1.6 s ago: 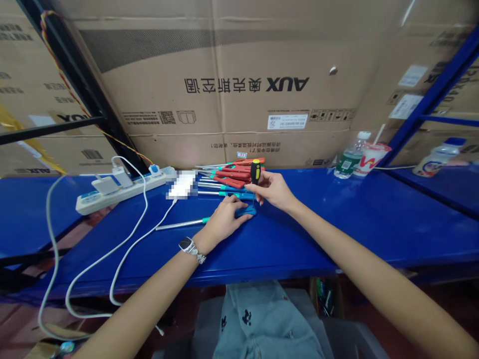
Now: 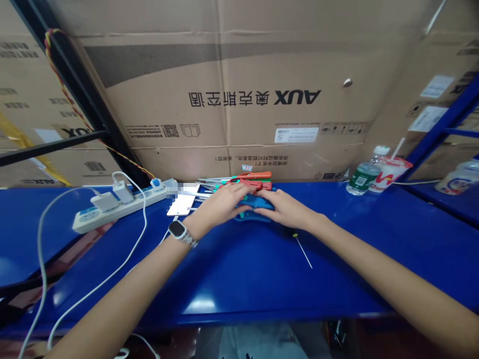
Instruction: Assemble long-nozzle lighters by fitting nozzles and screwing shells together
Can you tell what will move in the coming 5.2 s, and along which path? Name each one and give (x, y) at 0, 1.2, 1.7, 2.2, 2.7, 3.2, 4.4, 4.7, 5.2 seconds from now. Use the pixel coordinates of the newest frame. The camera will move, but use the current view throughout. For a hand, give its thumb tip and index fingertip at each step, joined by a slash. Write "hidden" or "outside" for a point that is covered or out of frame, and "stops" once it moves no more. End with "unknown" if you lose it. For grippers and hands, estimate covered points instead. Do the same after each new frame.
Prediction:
blue long-nozzle lighter: (253, 202) (259, 178) stops
left hand: (251, 206)/(259, 196) (217, 190)/(207, 180) (233, 196)/(224, 185) (216, 191)/(208, 183) (224, 198)/(216, 187) (205, 197)/(200, 182) (189, 215)/(179, 191) (191, 213)/(179, 191) (189, 209)/(180, 189)
right hand: (254, 211)/(248, 200) (268, 184)/(267, 180) (273, 198)/(272, 195) (269, 201)/(268, 199) (269, 204)/(267, 202) (271, 203)/(269, 200) (226, 213)/(224, 210) (230, 213)/(230, 212) (231, 216)/(233, 213)

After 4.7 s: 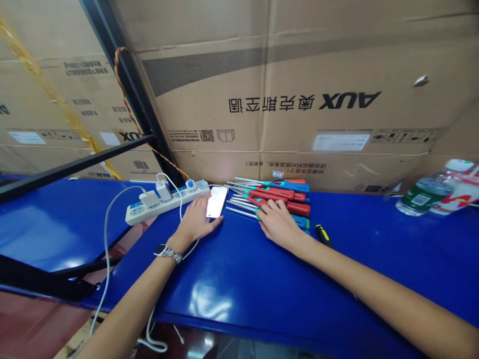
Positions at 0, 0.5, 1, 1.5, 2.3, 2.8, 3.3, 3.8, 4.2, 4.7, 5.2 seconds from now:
blue long-nozzle lighter: (286, 228) (280, 228) (275, 229) (292, 234) (294, 238) (285, 249) (277, 245) (284, 246) stops
blue long-nozzle lighter: (299, 221) (299, 221) (299, 221) (299, 221) (299, 221) (299, 221) (299, 221) (299, 221) (294, 222) (296, 225) (302, 231)
left hand: (222, 215)/(211, 192) (220, 211)/(212, 190) (242, 232)/(243, 225) (279, 236)/(280, 228) (283, 237)/(286, 230) (261, 228)/(263, 228) (260, 223)/(261, 228) (276, 236)/(277, 239) (273, 233)/(273, 236) (271, 228)/(270, 230) (270, 227)/(270, 228)
right hand: (260, 220)/(259, 218) (263, 224)/(264, 221) (273, 229)/(273, 228) (296, 237)/(295, 230) (295, 236)/(294, 231) (296, 244)/(297, 245) (290, 245)/(292, 248) (303, 237)/(301, 242) (301, 224)/(306, 222) (300, 228)/(302, 223) (300, 227)/(301, 223)

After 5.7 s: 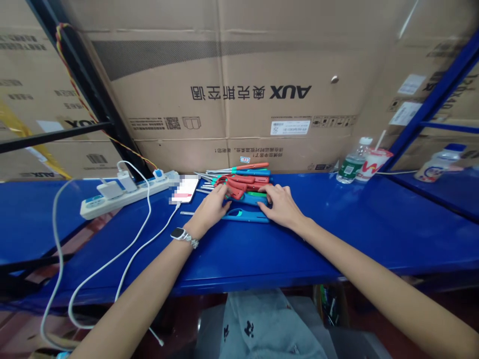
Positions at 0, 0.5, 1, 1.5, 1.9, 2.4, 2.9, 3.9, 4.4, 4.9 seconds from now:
black and yellow screwdriver: (299, 224) (299, 224) (299, 224) (299, 224) (296, 205) (285, 184) (279, 189) (274, 190) (276, 189) (281, 185)
red long-nozzle lighter: (234, 192) (243, 191) (248, 192) (253, 198) (260, 206) stops
left hand: (230, 201)/(234, 196) (241, 196)/(246, 189) (247, 197)/(256, 183) (255, 212)/(256, 206) (266, 224)/(263, 217) (258, 229)/(253, 222) (258, 229)/(248, 221) (258, 227)/(245, 221) (257, 227)/(246, 221) (258, 224)/(249, 215)
right hand: (260, 203)/(259, 195) (246, 201)/(250, 199) (252, 193)/(260, 202) (261, 191)/(268, 198) (283, 207)/(287, 199) (263, 187)/(265, 178) (261, 190)/(264, 181) (253, 197)/(263, 196) (253, 193)/(258, 198) (254, 195)/(255, 195)

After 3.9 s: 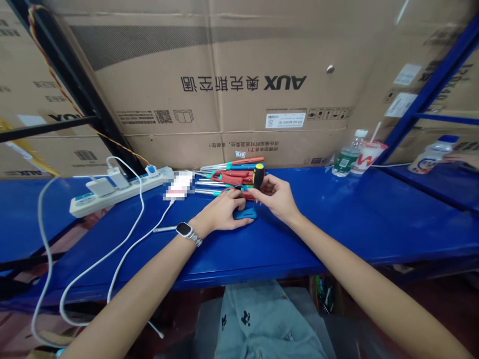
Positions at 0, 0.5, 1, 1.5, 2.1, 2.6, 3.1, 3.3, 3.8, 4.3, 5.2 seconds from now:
black and yellow screwdriver: (258, 178) (261, 178) (261, 175) (258, 175) (251, 175) (252, 175) (250, 174) (251, 173) (248, 177) (256, 175) (252, 176)
left hand: (252, 221)/(239, 216) (252, 222)/(241, 216) (252, 218)/(244, 210) (269, 176)/(252, 172) (261, 175)/(245, 172) (265, 173)/(257, 170) (262, 172)/(249, 167) (256, 167)/(259, 167) (256, 168)/(258, 171) (257, 172)/(256, 170) (256, 173)/(252, 170)
right hand: (247, 191)/(257, 190) (246, 187)/(253, 192) (248, 189)/(249, 189) (245, 192)/(250, 192) (240, 191)/(248, 190) (241, 190)/(251, 190) (241, 190)/(250, 190) (243, 190)/(247, 195) (242, 192)/(247, 195) (242, 191)/(246, 189) (243, 190)/(247, 191)

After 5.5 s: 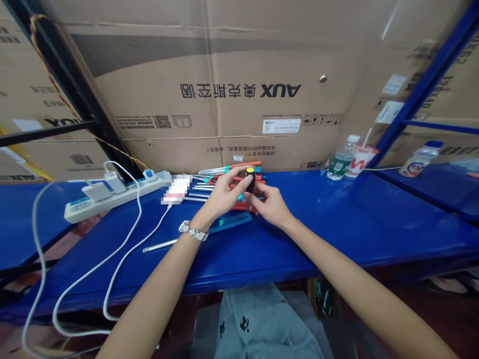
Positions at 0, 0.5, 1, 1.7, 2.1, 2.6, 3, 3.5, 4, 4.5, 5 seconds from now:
black and yellow screwdriver: (250, 181) (251, 180) (261, 177) (265, 184) (261, 190) (275, 201) (273, 200) stops
blue long-nozzle lighter: (235, 220) (235, 220) (238, 218) (241, 218) (242, 220) (238, 220) (238, 220) (229, 210) (242, 196) (255, 227) (256, 229)
small teal nozzle collar: hidden hidden hidden hidden hidden hidden hidden hidden (230, 181) (238, 193) hidden
left hand: (253, 178)/(253, 174) (252, 177)/(252, 171) (248, 225)/(244, 216) (247, 224)/(244, 217) (251, 225)/(252, 215) (230, 207)/(235, 204) (216, 207)/(222, 209) (196, 185)/(198, 181) (230, 168)/(233, 176) (235, 176)/(240, 185) (236, 179)/(240, 186)
right hand: (241, 194)/(247, 199) (242, 194)/(248, 197) (251, 188)/(254, 192) (254, 196)/(255, 194) (256, 197)/(267, 202) (272, 204)/(280, 213) (249, 213)/(256, 208) (225, 218)/(229, 207) unknown

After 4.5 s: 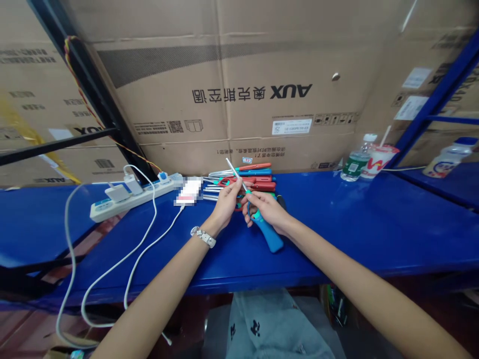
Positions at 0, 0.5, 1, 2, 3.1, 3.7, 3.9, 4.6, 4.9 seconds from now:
blue long-nozzle lighter: (266, 228) (267, 231) (269, 231) (252, 197) (267, 235) (271, 235) (273, 238) (285, 238) (279, 228)
small teal nozzle collar: (249, 194) hidden hidden (239, 180) hidden (254, 197) (246, 188) hidden hidden
left hand: (246, 177)/(250, 186) (247, 181)/(251, 188) (245, 178)/(249, 184) (222, 170)/(235, 181) (247, 181)/(250, 186) (255, 187)/(253, 196) (248, 181)/(248, 187) (232, 184)/(226, 181) (237, 192)/(236, 188)
right hand: (240, 192)/(244, 203) (243, 193)/(247, 203) (242, 191)/(244, 201) (237, 209)/(249, 201) (242, 194)/(246, 205) (249, 184)/(251, 203) (247, 192)/(247, 204) (252, 195)/(254, 205) (242, 190)/(245, 199)

